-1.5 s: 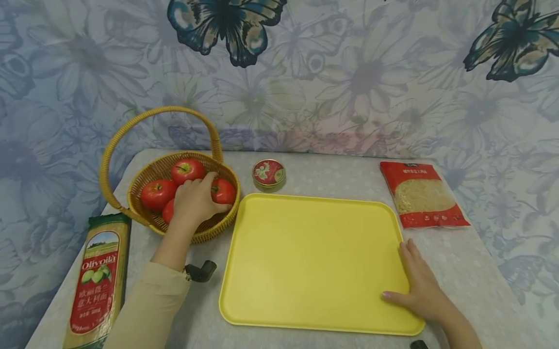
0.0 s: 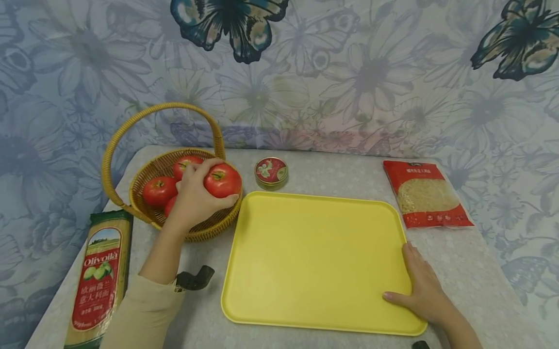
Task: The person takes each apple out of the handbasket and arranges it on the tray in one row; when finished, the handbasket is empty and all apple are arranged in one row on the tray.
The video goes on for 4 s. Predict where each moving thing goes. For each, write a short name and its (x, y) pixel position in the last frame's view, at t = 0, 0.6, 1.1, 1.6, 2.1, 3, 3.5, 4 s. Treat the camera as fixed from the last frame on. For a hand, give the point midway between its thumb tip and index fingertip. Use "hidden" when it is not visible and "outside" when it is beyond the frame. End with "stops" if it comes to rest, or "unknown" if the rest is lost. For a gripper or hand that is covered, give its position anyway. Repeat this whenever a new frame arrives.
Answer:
red apple: (222, 182) (255, 219) (263, 239) (260, 236) stops
left hand: (224, 177) (257, 215) (265, 236) (260, 232) (257, 230) (224, 208) (192, 195) (190, 201)

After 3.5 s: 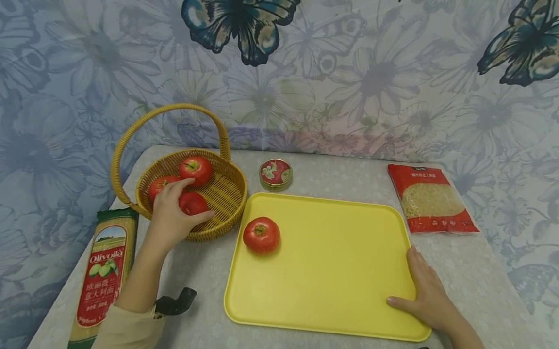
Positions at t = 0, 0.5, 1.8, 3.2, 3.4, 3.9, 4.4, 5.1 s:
red apple: (190, 207) (192, 206) (202, 205) (205, 207) (207, 207) (208, 207) (205, 198) (223, 193)
left hand: (197, 195) (195, 201) (203, 199) (199, 203) (202, 202) (202, 203) (199, 194) (221, 189)

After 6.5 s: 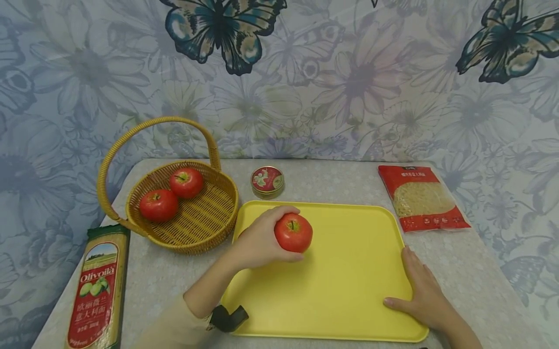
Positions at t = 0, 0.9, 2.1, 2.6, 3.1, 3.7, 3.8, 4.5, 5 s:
red apple: (293, 234) (301, 239) (302, 242) (297, 242) stops
left hand: (295, 233) (302, 241) (302, 245) (299, 243) (298, 234) (233, 210) (216, 206) (175, 197) (165, 197)

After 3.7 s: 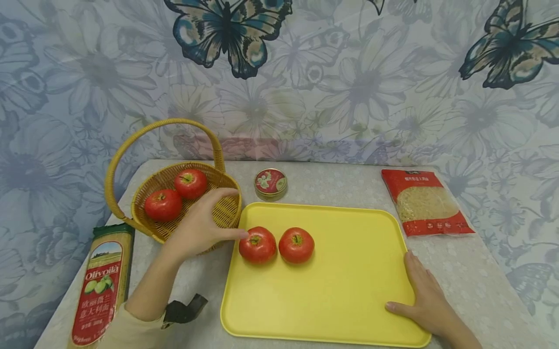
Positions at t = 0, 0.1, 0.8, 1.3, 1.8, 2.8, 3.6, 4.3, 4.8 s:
red apple: (163, 205) (163, 205) (169, 200) (169, 201) (170, 202) (186, 210) (204, 209) (207, 199) (244, 202)
left hand: (236, 211) (219, 206) (179, 197) (170, 197) (166, 202) (185, 206) (205, 207) (210, 196) (248, 199)

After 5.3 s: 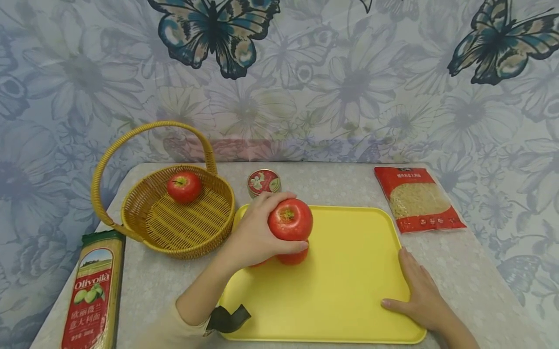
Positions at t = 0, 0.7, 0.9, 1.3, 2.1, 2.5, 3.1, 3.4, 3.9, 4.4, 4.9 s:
red apple: (290, 221) (331, 242) (334, 245) (337, 246) (334, 244) (332, 243) (330, 242) stops
left hand: (295, 219) (333, 243) (335, 247) (337, 248) (333, 246) (332, 247) (330, 244) (334, 241) (322, 227) (216, 193) (181, 181)

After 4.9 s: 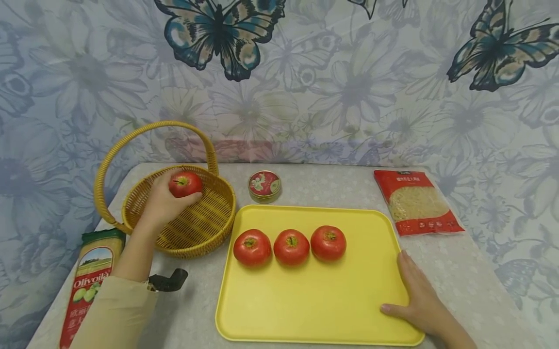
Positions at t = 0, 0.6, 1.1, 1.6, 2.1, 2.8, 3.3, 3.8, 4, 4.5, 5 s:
red apple: (185, 185) (185, 185) (186, 182) (186, 186) (194, 188) (277, 204) (354, 237) (383, 247) (382, 247) (381, 245) (376, 247)
left hand: (183, 181) (175, 183) (181, 179) (182, 183) (193, 183) (278, 201) (354, 235) (381, 248) (379, 246) (380, 246) (375, 249)
right hand: (383, 277) (384, 290) stops

